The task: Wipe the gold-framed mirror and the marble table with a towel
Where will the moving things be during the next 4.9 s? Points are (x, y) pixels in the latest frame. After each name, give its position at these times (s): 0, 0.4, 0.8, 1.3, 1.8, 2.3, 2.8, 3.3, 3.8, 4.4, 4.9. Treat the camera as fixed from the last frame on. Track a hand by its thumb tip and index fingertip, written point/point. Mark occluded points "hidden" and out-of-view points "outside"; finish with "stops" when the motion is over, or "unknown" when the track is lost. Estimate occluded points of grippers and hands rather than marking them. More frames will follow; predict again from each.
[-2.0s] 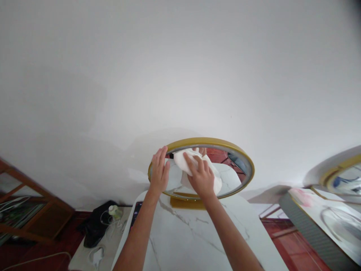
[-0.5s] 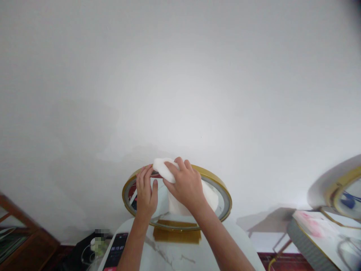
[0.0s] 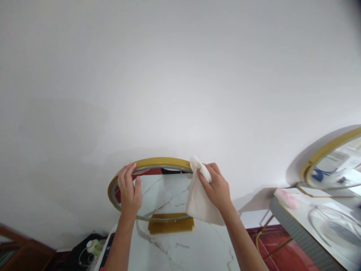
white towel: (202, 194) (213, 204) (214, 202) (219, 209) (215, 217) (218, 213) (208, 196) (173, 184) (137, 184) (125, 194) (129, 208)
left hand: (139, 178)/(135, 165) (165, 173)/(160, 159) (205, 185)/(210, 171) (204, 183)/(210, 172) (205, 183)/(209, 173) (202, 186)/(209, 173) (138, 189)/(122, 178) (120, 193)/(108, 180) (117, 195)/(108, 180) (111, 209)/(104, 198) (115, 218)/(113, 204)
right hand: (201, 172)/(199, 165) (217, 183)/(214, 179) (216, 186)/(214, 176) (222, 194)/(219, 183) (221, 203)/(220, 194) (223, 200)/(223, 188) (211, 182)/(212, 168) (174, 175)/(174, 159) (124, 183)/(117, 167) (111, 199)/(97, 186) (112, 215)/(98, 208)

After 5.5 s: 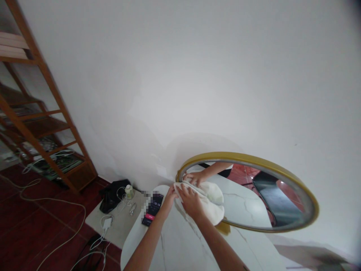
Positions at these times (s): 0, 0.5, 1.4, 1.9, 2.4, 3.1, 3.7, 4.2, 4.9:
white towel: (201, 205) (207, 221) (241, 255) outside (321, 260) (236, 247) (198, 233) (208, 238) (203, 240)
left hand: (178, 194)/(180, 184) (182, 199)/(182, 190) (211, 218)/(212, 217) (229, 224)/(230, 223) (235, 228)/(237, 226) (207, 215)/(208, 213) (190, 206)/(191, 202) stops
right hand: (185, 199)/(177, 187) (194, 211)/(187, 199) (222, 235)/(216, 218) (266, 258)/(254, 231) (302, 249)/(302, 231) (241, 235)/(248, 229) (203, 215)/(204, 210) (214, 215)/(208, 213) (214, 217)/(209, 217)

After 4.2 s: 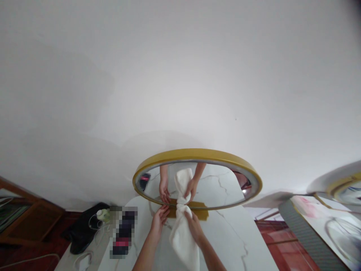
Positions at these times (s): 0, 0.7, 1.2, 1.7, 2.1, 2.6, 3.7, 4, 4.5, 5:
white towel: (183, 237) (180, 241) (186, 239) (183, 236) (181, 234) (204, 255) (201, 245) (193, 240) (205, 245) (211, 244)
left hand: (164, 210)/(166, 205) (164, 209)/(166, 204) (163, 209)/(166, 204) (164, 210)/(166, 204) (165, 211)/(166, 205) (148, 231)/(147, 216) (162, 233)/(165, 216) stops
right hand: (186, 211)/(182, 209) (188, 211)/(186, 211) (192, 213)/(187, 217) unknown

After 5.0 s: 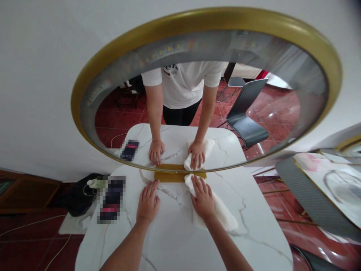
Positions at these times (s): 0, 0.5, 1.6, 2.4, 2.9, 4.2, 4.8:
white towel: (209, 205) (182, 201) (179, 202) (197, 205) (184, 203) (215, 210) (202, 210)
right hand: (195, 194)/(193, 178) (167, 194)/(165, 178) (161, 194)/(163, 177) (188, 193)/(187, 179) (171, 194)/(169, 179) (203, 192)/(204, 179) (190, 193)/(190, 179)

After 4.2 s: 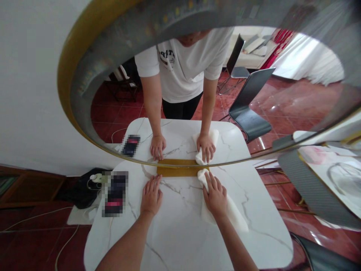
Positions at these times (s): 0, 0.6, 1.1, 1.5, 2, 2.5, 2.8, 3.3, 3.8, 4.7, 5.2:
white towel: (219, 203) (206, 203) (185, 198) (216, 203) (192, 200) (180, 192) (184, 195) (181, 194) (220, 203) (186, 197) (220, 202)
right hand: (207, 185)/(207, 173) (193, 187)/(193, 173) (170, 188)/(169, 173) (204, 184)/(207, 171) (179, 188)/(177, 177) (165, 182)/(161, 171) (170, 186)/(165, 174) (166, 184)/(162, 172) (209, 183)/(211, 171) (172, 186)/(170, 174) (209, 184)/(211, 172)

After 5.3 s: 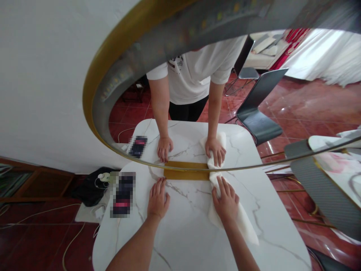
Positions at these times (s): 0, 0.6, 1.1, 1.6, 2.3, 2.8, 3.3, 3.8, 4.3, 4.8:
white towel: (230, 209) (229, 206) (228, 206) (217, 208) (191, 200) (189, 198) (195, 205) (208, 216) (217, 211) (217, 220)
right hand: (217, 189)/(219, 177) (217, 184)/(217, 172) (216, 185)/(216, 173) (205, 188)/(207, 175) (175, 190)/(173, 176) (172, 188)/(170, 173) (179, 196)/(176, 181) (195, 201)/(191, 188) (215, 189)/(221, 179) (207, 194)/(209, 184)

